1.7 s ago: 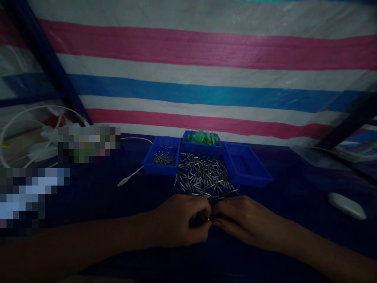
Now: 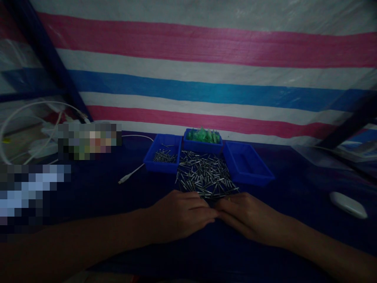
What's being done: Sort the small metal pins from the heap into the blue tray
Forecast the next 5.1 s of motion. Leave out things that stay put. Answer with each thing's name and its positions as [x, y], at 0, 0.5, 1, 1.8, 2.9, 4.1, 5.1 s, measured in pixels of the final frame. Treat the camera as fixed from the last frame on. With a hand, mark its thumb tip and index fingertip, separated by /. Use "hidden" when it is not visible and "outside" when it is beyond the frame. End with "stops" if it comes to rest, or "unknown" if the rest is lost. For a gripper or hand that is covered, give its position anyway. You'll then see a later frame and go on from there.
small metal pin: [212, 215] [212, 221] [212, 214] [214, 208] [213, 205] [213, 205] [238, 167]
left hand: [210, 220]/[217, 216] [211, 223]/[213, 219] [212, 219]/[203, 216] [205, 207]/[197, 208] [205, 206]/[197, 208] [204, 207]/[196, 208] [202, 206]/[196, 206]
right hand: [217, 216]/[220, 222] [217, 216]/[219, 219] [218, 217]/[221, 224] [222, 214]/[224, 216] [220, 208]/[219, 211] [221, 206]/[223, 213] [242, 173]/[242, 173]

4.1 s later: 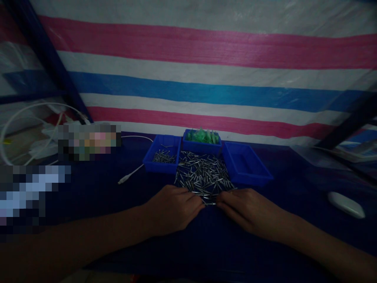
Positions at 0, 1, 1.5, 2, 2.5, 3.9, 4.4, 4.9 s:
small metal pin: [211, 204] [236, 168] stops
left hand: [203, 206]/[195, 208] [200, 206]/[194, 206] [196, 207]/[193, 205] [196, 205]/[196, 202] [195, 204]/[195, 202] [198, 206]/[196, 207] [201, 211]/[197, 210] [206, 213]/[203, 210]
right hand: [219, 206]/[221, 213] [239, 173]/[239, 173] [234, 175]/[231, 173] [223, 210]/[219, 211] [223, 212]/[219, 212] [221, 211]/[216, 208] [217, 212]/[218, 216] [216, 213]/[219, 218]

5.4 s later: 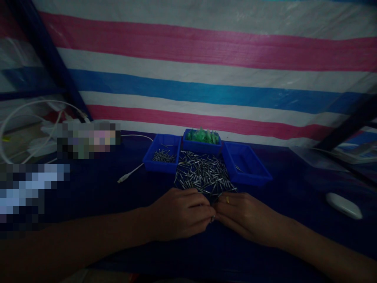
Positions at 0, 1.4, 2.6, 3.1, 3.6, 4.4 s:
small metal pin: [212, 219] [208, 206] [209, 202] [222, 179] hidden hidden
left hand: [209, 219]/[212, 215] [202, 208]/[195, 209] [200, 204]/[194, 206] [202, 205]/[198, 204] [197, 206]/[195, 202] [194, 202]/[192, 204]
right hand: [215, 215]/[218, 221] [218, 208]/[219, 212] [221, 205]/[218, 209] [235, 186]/[231, 188] [240, 173]/[235, 171] [225, 219]/[210, 210]

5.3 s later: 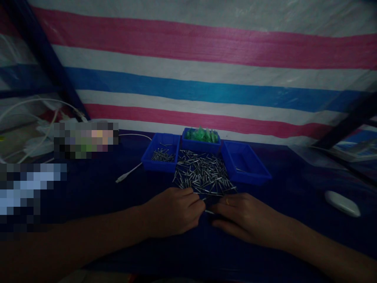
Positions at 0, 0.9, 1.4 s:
small metal pin: [209, 211] [212, 215] [209, 224]
left hand: [199, 213]/[196, 213] [206, 216]/[201, 215] [206, 222]/[209, 220]
right hand: [215, 223]/[214, 220] [220, 218]/[225, 226] [216, 220]/[220, 228]

